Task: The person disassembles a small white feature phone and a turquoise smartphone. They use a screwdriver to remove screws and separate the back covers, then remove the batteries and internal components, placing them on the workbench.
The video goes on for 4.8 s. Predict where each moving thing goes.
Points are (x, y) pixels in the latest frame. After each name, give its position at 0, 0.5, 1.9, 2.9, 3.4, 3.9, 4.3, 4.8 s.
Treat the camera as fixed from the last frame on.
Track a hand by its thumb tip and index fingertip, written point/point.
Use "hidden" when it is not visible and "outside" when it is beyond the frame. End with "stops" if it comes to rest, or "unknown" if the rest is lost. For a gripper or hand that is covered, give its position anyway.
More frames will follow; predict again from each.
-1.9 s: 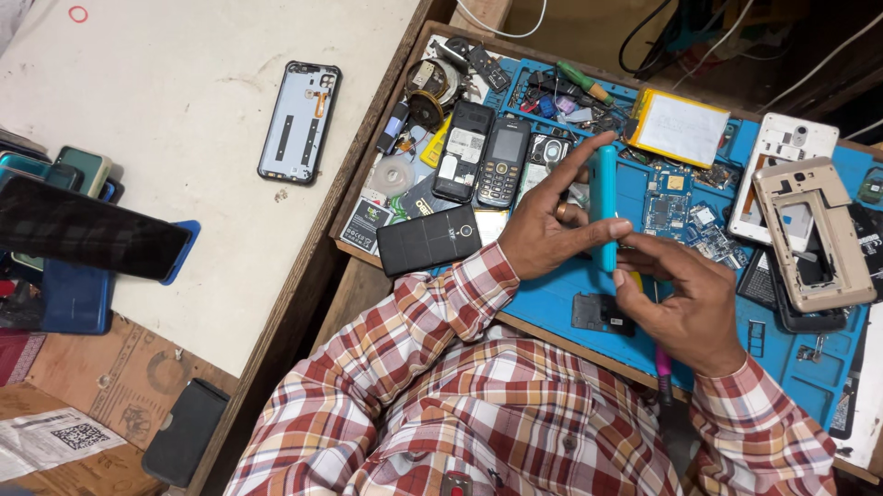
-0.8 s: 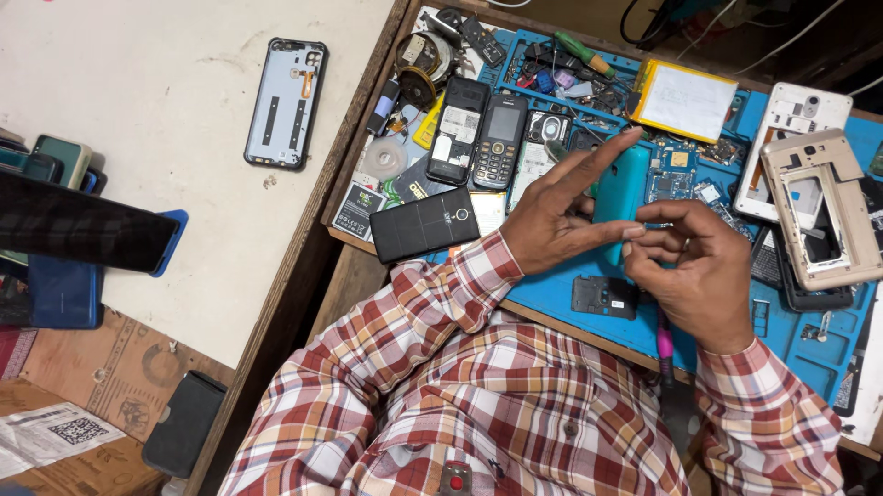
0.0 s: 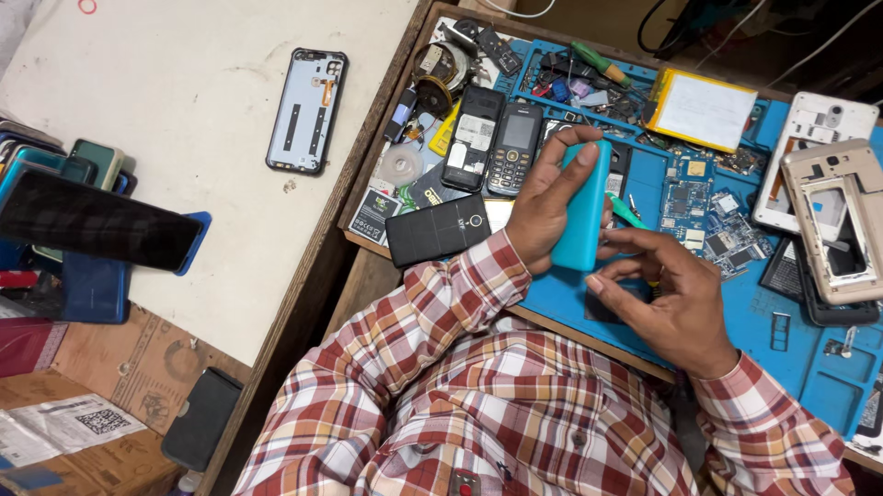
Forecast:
turquoise feature phone body: (581, 207) (595, 201) (629, 225) (671, 211) (668, 223) (682, 225) (649, 232) (648, 235)
turquoise phone back cover: (584, 207) (596, 201) (630, 225) (671, 211) (668, 223) (682, 225) (649, 232) (648, 235)
left hand: (588, 154)/(600, 136) (625, 207)/(602, 125) (643, 240)/(639, 145) (623, 277)/(640, 230) (622, 272)/(635, 223) (637, 285)/(647, 236) (644, 272)/(650, 213) (639, 281)/(644, 228)
right hand: (595, 283)/(607, 233) (601, 275)/(616, 229) (605, 283)/(660, 171) (655, 238)/(728, 166) (688, 238)/(732, 187) (727, 226)/(744, 188) (697, 239)/(720, 205) (703, 241)/(715, 214)

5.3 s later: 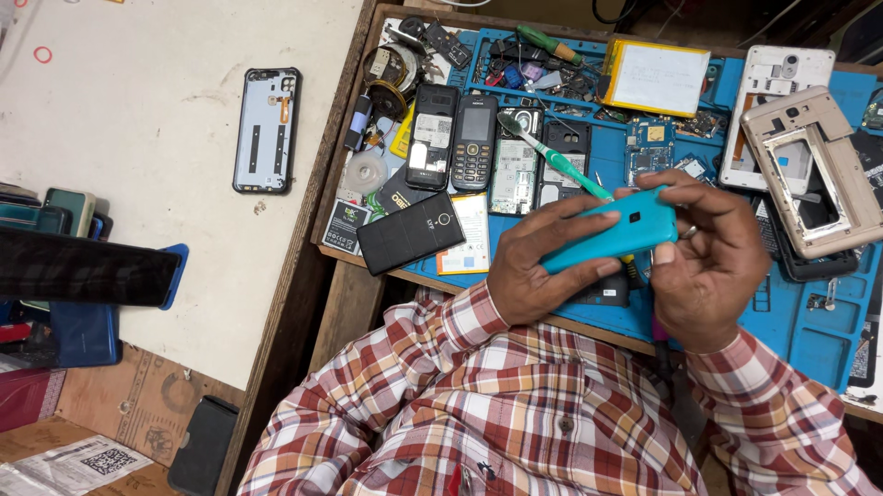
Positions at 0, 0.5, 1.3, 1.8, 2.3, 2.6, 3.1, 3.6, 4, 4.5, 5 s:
turquoise feature phone body: (610, 233) (604, 239) (600, 232) (589, 216) (564, 207) (571, 212) (584, 225) (588, 247) (591, 252) (583, 246) (540, 235)
turquoise phone back cover: (610, 233) (604, 239) (601, 233) (583, 216) (562, 211) (570, 215) (590, 229) (600, 244) (606, 250) (614, 247) (619, 247)
left hand: (619, 274)/(617, 217) (613, 286)/(601, 207) (609, 260)/(598, 198) (581, 236)/(539, 158) (565, 218)/(525, 142) (576, 233)/(541, 142) (587, 255)/(573, 168) (592, 288)/(588, 200) (594, 285)/(601, 208) (581, 277)/(584, 184) (512, 173)/(575, 165)
right hand: (659, 243)/(670, 194) (653, 253)/(654, 208) (622, 245)/(656, 189) (634, 231)/(632, 215) (578, 256)/(580, 234) (583, 260)/(590, 244) (589, 254)/(615, 212) (624, 257)/(627, 223) (625, 271)/(631, 245) (642, 253)/(651, 224) (678, 216)/(696, 191)

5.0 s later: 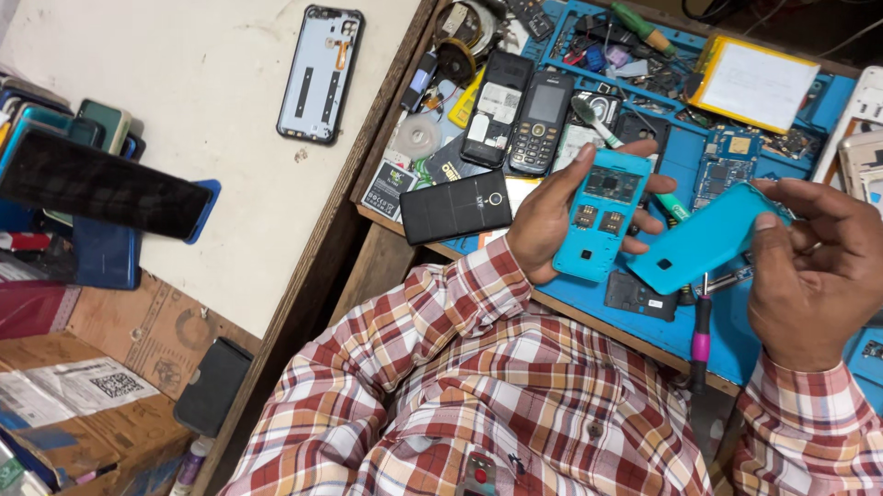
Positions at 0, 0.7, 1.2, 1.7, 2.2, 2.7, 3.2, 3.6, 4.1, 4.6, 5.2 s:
turquoise feature phone body: (602, 216) (606, 232) (623, 257) (694, 182) (686, 200) (677, 199) (663, 193) (662, 195) (664, 196) (668, 196) (652, 191)
turquoise phone back cover: (708, 237) (687, 228) (695, 214) (678, 211) stops
left hand: (584, 145)/(652, 145) (588, 149)/(675, 180) (618, 191)/(664, 253) (625, 195)/(653, 153) (638, 208)/(658, 179) (623, 182)/(650, 166) (616, 176)/(638, 159) (618, 174)/(638, 164) (618, 176)/(638, 165) (620, 175)/(641, 165) (648, 232)/(636, 141)
right hand: (768, 213)/(796, 188) (736, 208)/(745, 187) (677, 239)/(684, 214) (743, 216)/(785, 168) (724, 246)/(702, 218) (729, 244)/(676, 242) (708, 242)/(658, 240) (710, 244)/(661, 242) (709, 243)/(663, 246) (713, 244)/(666, 244) (660, 246)/(658, 223)

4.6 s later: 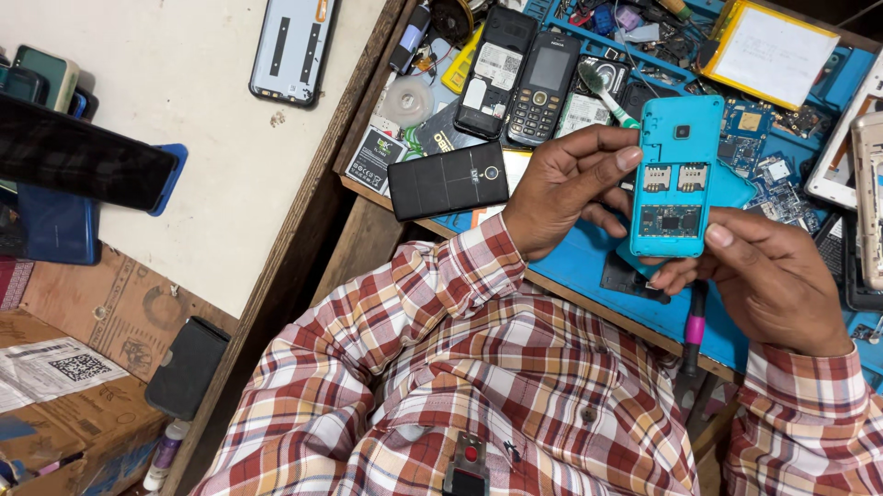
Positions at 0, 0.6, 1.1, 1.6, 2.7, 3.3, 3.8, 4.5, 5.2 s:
turquoise feature phone body: (675, 178) (659, 172) (659, 168) (632, 169) (640, 178) (646, 180) (645, 181) (667, 181) (670, 181)
left hand: (626, 155)/(648, 143) (653, 216)/(645, 117) (641, 183)/(650, 116) (635, 182)/(644, 120) (639, 197)/(641, 129) (647, 210)/(644, 128) (657, 217)/(646, 126) (638, 259)/(664, 142) (644, 259)/(671, 151)
right hand: (718, 230)/(668, 228) (664, 231)/(662, 206) (621, 250)/(653, 204) (632, 248)/(657, 212) (641, 254)/(657, 229) (640, 253)/(649, 231) (642, 247)/(657, 236) (649, 248)/(690, 180) (660, 237)/(697, 161)

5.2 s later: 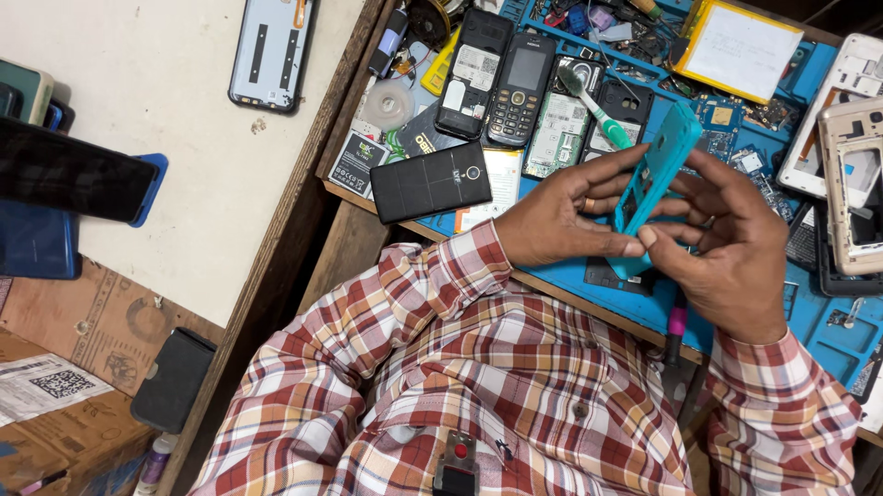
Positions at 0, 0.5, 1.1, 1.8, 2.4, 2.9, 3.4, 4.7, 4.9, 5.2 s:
turquoise feature phone body: (655, 172) (637, 168) (642, 172) (669, 160) (663, 155) (661, 171) (660, 168) (667, 206) (665, 205) (652, 205)
left hand: (632, 252)/(656, 142) (630, 202)/(636, 146) (635, 220)/(641, 140) (633, 199)/(639, 121) (634, 240)/(646, 137) (634, 254)/(648, 152) (630, 250)/(649, 154) (643, 281)/(663, 131) (647, 277)/(666, 124) (643, 272)/(672, 140)
right hand: (648, 229)/(682, 151) (631, 248)/(645, 201) (629, 237)/(647, 211) (648, 225)/(702, 191) (658, 229)/(677, 177) (644, 237)/(688, 153) (642, 227)/(706, 128) (649, 274)/(710, 137) (646, 275)/(701, 141) (643, 264)/(690, 132)

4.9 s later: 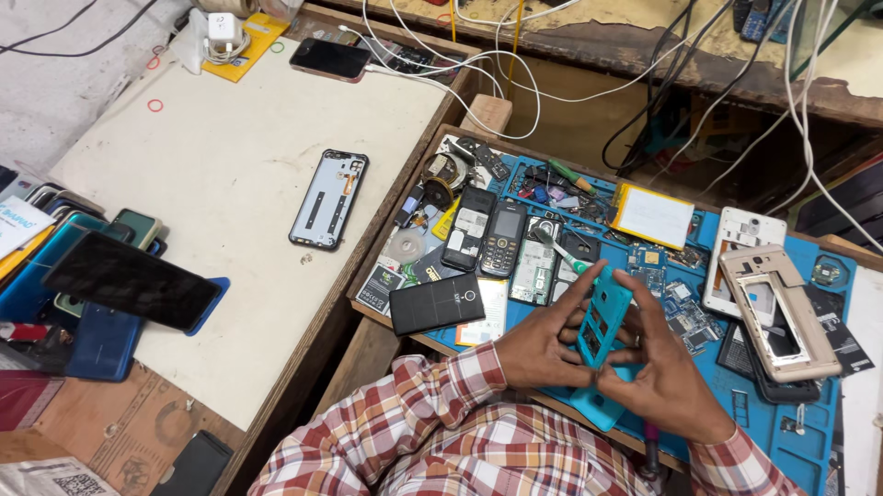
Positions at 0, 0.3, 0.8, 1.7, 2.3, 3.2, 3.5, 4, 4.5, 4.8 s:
turquoise feature phone body: (603, 318) (594, 319) (587, 291) (581, 298) (591, 304) (601, 310) (585, 319) stops
left hand: (600, 377)/(595, 262) (596, 373)/(602, 273) (589, 352)/(589, 263) (582, 354)/(600, 282) (582, 364)/(597, 274) (591, 373)/(596, 277) (586, 362)/(595, 247) (583, 363)/(600, 262) stops
right hand: (599, 375)/(617, 272) (594, 366)/(609, 267) (590, 345)/(606, 262) (581, 344)/(597, 266) (588, 336)/(615, 261) (603, 332)/(623, 263) (590, 343)/(604, 270) (597, 336)/(605, 276) (607, 334)/(612, 283) (603, 328)/(610, 284)

